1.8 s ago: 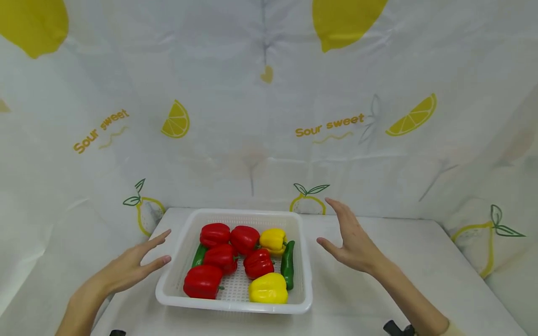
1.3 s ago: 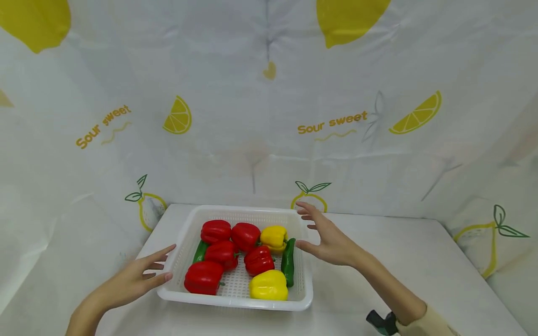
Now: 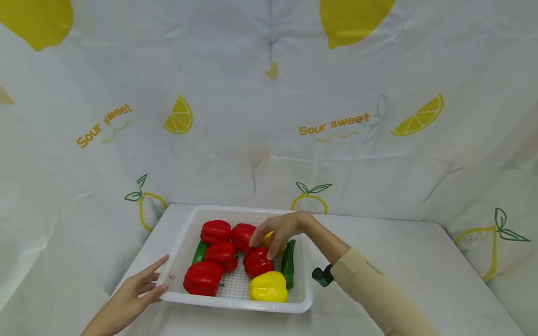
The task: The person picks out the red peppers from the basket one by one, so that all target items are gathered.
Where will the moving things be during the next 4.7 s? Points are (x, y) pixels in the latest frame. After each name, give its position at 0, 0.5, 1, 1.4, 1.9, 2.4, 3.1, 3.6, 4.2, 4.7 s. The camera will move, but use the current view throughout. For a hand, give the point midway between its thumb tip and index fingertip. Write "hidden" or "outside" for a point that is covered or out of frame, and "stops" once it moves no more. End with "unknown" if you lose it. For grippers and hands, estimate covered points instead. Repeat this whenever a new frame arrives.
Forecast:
red bell pepper: (258, 262) (256, 264) (255, 265) (254, 264) (257, 251) (268, 238) (297, 220) (317, 214) (331, 214) (341, 215)
right hand: (265, 256) (264, 265) (259, 268) (259, 267) (262, 253) (273, 236) (303, 219) (318, 214) (335, 213) (339, 217)

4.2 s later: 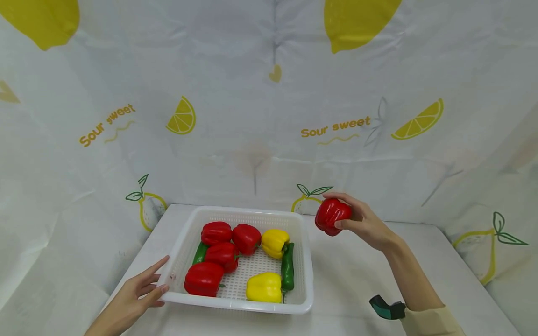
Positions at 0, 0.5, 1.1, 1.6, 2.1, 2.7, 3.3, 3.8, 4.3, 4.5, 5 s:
red bell pepper: (333, 216) (342, 216) (344, 223) (342, 229) (340, 231) stops
right hand: (336, 215) (340, 218) (344, 224) (343, 229) (342, 230) (345, 231) (341, 216) (322, 208) (296, 209) (285, 211) (259, 223)

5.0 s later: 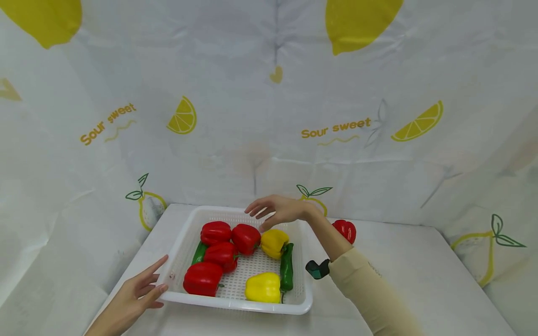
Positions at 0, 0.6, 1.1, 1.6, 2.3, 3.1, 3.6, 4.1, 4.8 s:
red bell pepper: (245, 238) (245, 238) (244, 240) (244, 241) (244, 244) (245, 223) (254, 211) (273, 208) (300, 203)
right hand: (258, 223) (248, 233) (248, 238) (246, 242) (246, 246) (248, 223) (260, 208) (279, 206) (309, 202)

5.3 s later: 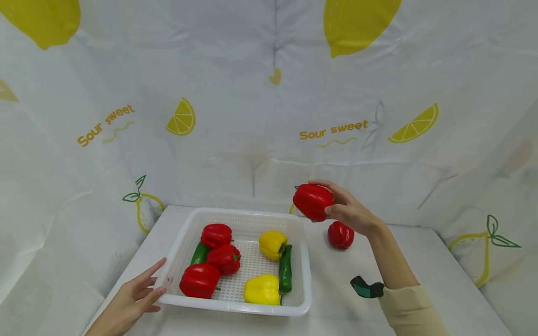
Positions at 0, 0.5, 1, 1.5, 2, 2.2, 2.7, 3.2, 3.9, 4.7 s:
red bell pepper: (313, 202) (322, 205) (325, 206) (331, 205) (338, 208) (345, 207) (352, 210) (364, 217) (367, 230) (364, 235)
right hand: (323, 201) (332, 202) (338, 203) (344, 201) (350, 203) (349, 205) (353, 212) (368, 218) (371, 232) (367, 235)

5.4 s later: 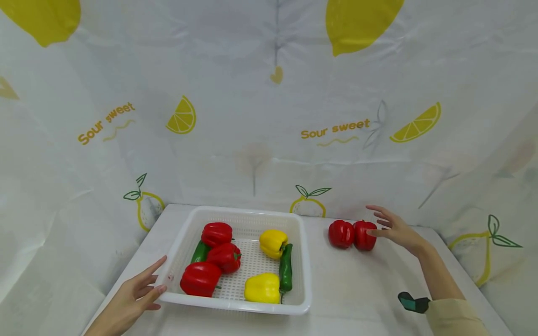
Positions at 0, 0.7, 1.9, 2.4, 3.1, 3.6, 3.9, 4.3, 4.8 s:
red bell pepper: (224, 258) (224, 258) (224, 258) (224, 258) (224, 258) (223, 259) (225, 263) (232, 267) (234, 274)
right hand: (373, 221) (343, 206) (263, 216) (242, 226) (232, 250) (230, 257) (232, 261) (236, 264) (238, 270)

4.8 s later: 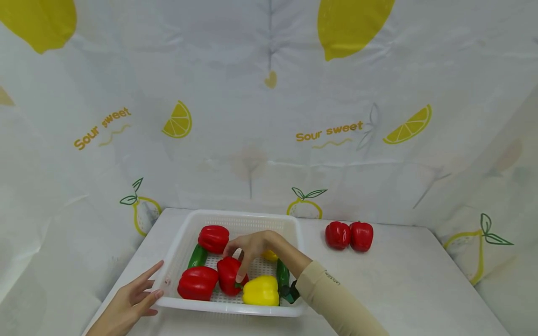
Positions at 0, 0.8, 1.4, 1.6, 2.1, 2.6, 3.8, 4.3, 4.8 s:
red bell pepper: (231, 276) (237, 252) (249, 228) (254, 223) (270, 218) (293, 212) (310, 208) (311, 211) (321, 211)
right hand: (235, 272) (236, 248) (249, 225) (256, 218) (274, 217) (300, 211) (323, 202) (323, 201) (331, 199)

